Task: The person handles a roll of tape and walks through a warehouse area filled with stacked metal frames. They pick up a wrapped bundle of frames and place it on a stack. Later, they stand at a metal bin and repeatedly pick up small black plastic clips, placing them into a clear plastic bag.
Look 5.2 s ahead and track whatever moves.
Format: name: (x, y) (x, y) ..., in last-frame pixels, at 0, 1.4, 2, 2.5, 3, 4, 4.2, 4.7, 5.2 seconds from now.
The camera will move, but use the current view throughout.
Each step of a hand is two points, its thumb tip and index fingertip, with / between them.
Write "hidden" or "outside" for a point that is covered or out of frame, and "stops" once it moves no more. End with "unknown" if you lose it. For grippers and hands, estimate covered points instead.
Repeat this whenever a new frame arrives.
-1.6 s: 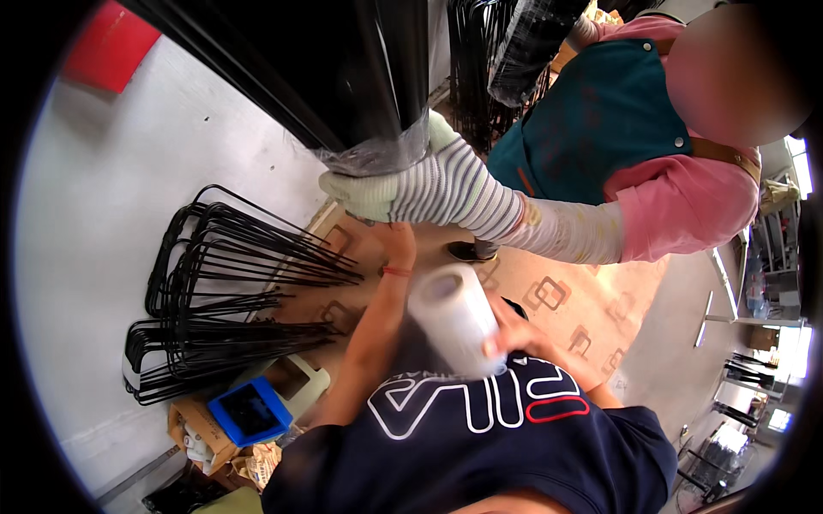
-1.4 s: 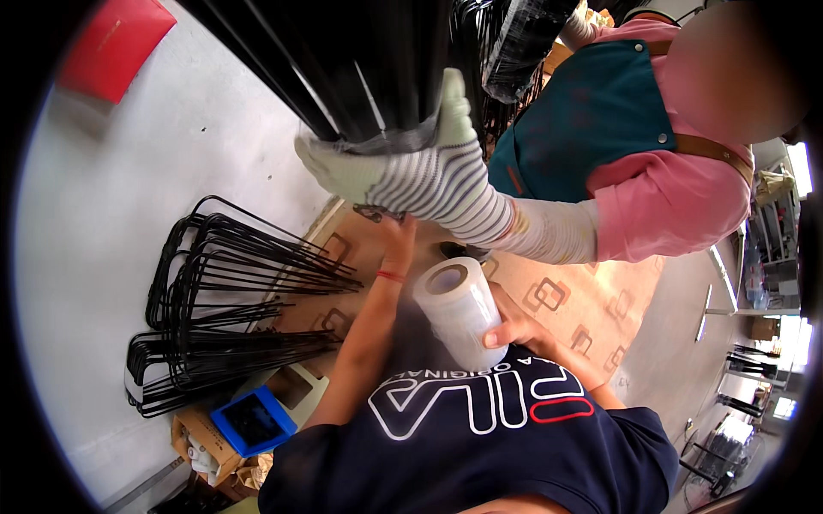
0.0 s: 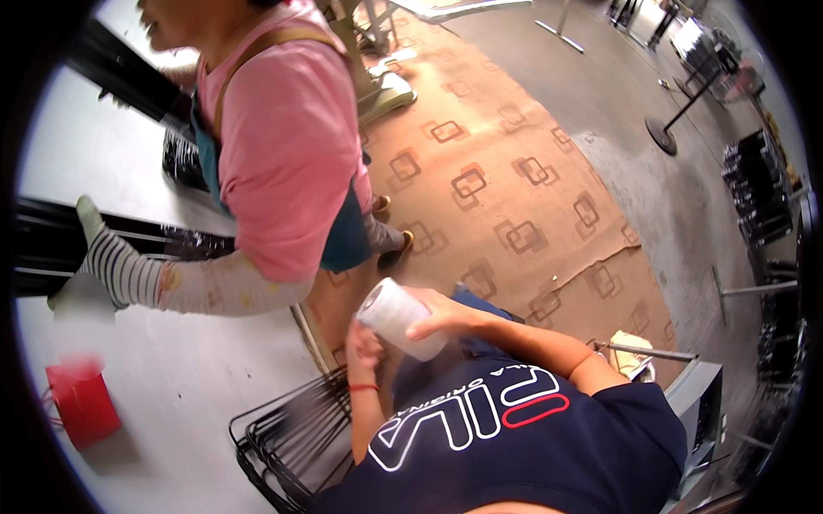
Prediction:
roll of clear stretch film: (403, 320) (674, 262) (686, 284) (695, 336) (676, 381) (680, 389) (676, 391) (648, 420) (658, 400)
left hand: (351, 318)/(364, 316) (665, 256)/(662, 263) (702, 281)/(686, 295) (706, 340)/(695, 344) (690, 386)/(682, 386) (683, 397)/(679, 401) (684, 396)/(686, 397) (655, 420)/(657, 419) (673, 400)/(675, 397)
right hand: (408, 334)/(387, 306) (689, 262)/(671, 261) (689, 287)/(687, 299) (699, 339)/(690, 345) (687, 378)/(671, 387) (690, 398)/(676, 396) (681, 400)/(672, 391) (652, 430)/(644, 426) (662, 411)/(655, 399)

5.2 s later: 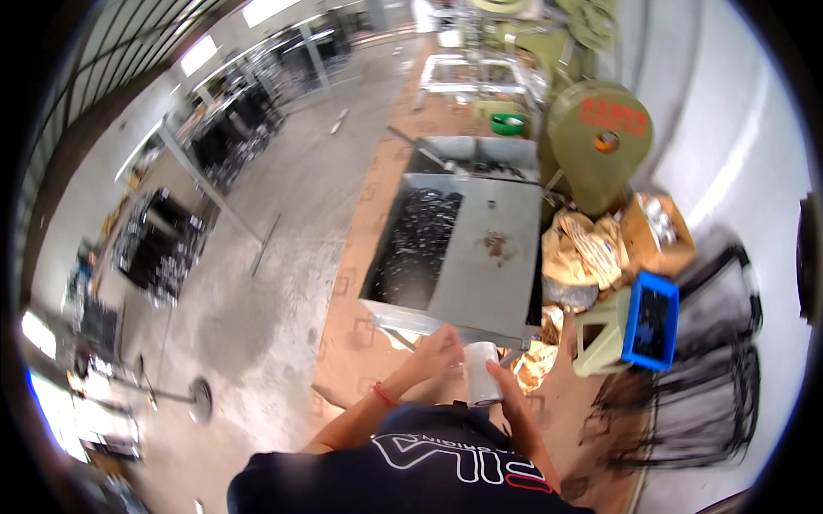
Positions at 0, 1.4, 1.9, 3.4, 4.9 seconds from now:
roll of clear stretch film: (482, 373) (313, 375) (383, 387) (612, 393) (688, 353)
left hand: (459, 346)/(455, 345) (281, 350)/(286, 356) (372, 395)/(392, 392) (622, 384)/(616, 394) (689, 336)/(690, 356)
right hand: (492, 363)/(478, 365) (306, 373)/(315, 363) (384, 379)/(402, 373) (596, 403)/(609, 412) (691, 362)/(686, 358)

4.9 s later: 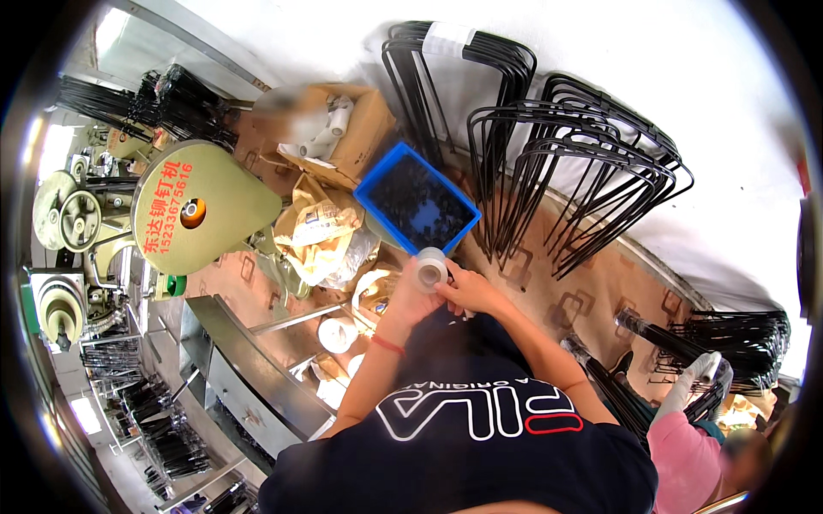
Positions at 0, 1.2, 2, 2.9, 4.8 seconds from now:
left hand: (412, 257)/(442, 260) (447, 280)/(450, 280) (575, 336)/(575, 337) unknown
right hand: (439, 287)/(441, 267) (486, 263)/(494, 250) outside unknown

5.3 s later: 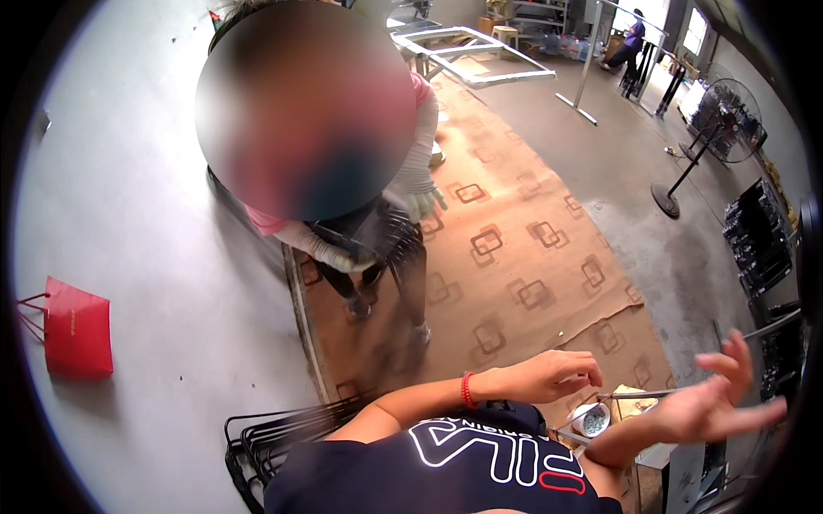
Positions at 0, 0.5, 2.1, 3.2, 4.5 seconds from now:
left hand: (586, 385)/(594, 383) (570, 371)/(580, 366) (479, 391)/(490, 383) (669, 313)/(673, 317) (745, 376)/(740, 394)
right hand: (730, 383)/(780, 382) (618, 311)/(670, 258) (499, 407)/(494, 404) (674, 364)/(672, 366) (748, 395)/(749, 396)

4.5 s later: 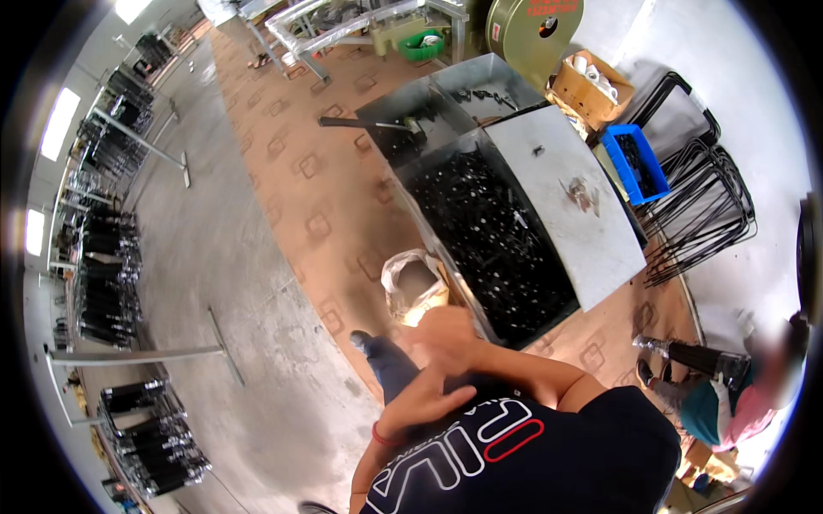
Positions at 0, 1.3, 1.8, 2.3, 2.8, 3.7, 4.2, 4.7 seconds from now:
roll of green round stickers: (428, 41) (428, 41) (428, 41) (470, 47) (368, 111) (161, 368) (147, 412) (150, 437)
left hand: (465, 389)/(464, 347) (277, 179)/(287, 170) (315, 95)/(324, 89) (290, 115)/(297, 109) (254, 146)/(261, 138) (167, 359)/(162, 371) (155, 412)/(155, 416) (154, 437)/(151, 437)
right hand: (421, 338)/(409, 335) (316, 95)/(327, 99) (434, 51)/(449, 50) (468, 53)/(474, 55) (365, 9)/(371, 6) (167, 363)/(173, 368) (152, 409)/(158, 415) (156, 434)/(161, 436)

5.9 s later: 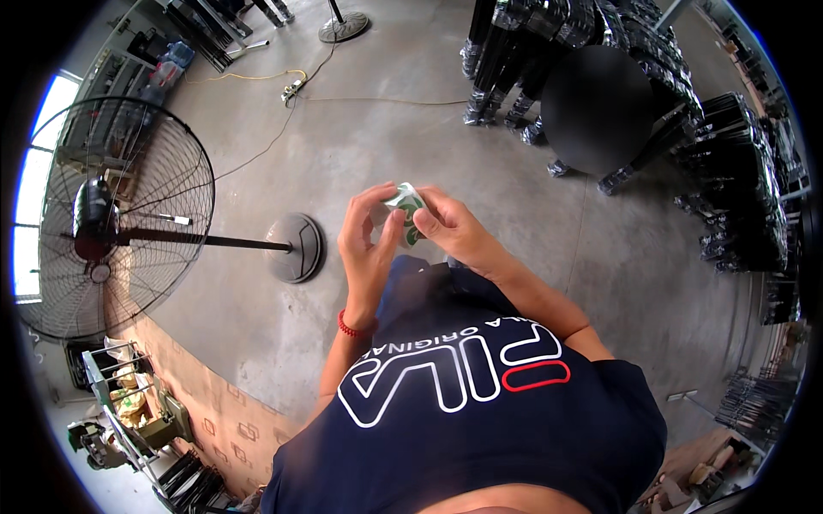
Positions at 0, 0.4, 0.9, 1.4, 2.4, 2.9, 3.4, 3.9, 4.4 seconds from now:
roll of green round stickers: (406, 213) (373, 83) (354, 67) (403, 7) outside outside outside outside outside
left hand: (398, 214)/(392, 190) (374, 87)/(376, 68) (350, 60)/(356, 49) (402, 2)/outside outside outside outside outside outside
right hand: (410, 217)/(404, 197) (382, 73)/(375, 81) (357, 62)/(352, 70) (402, 7)/(403, 15) outside outside outside outside outside

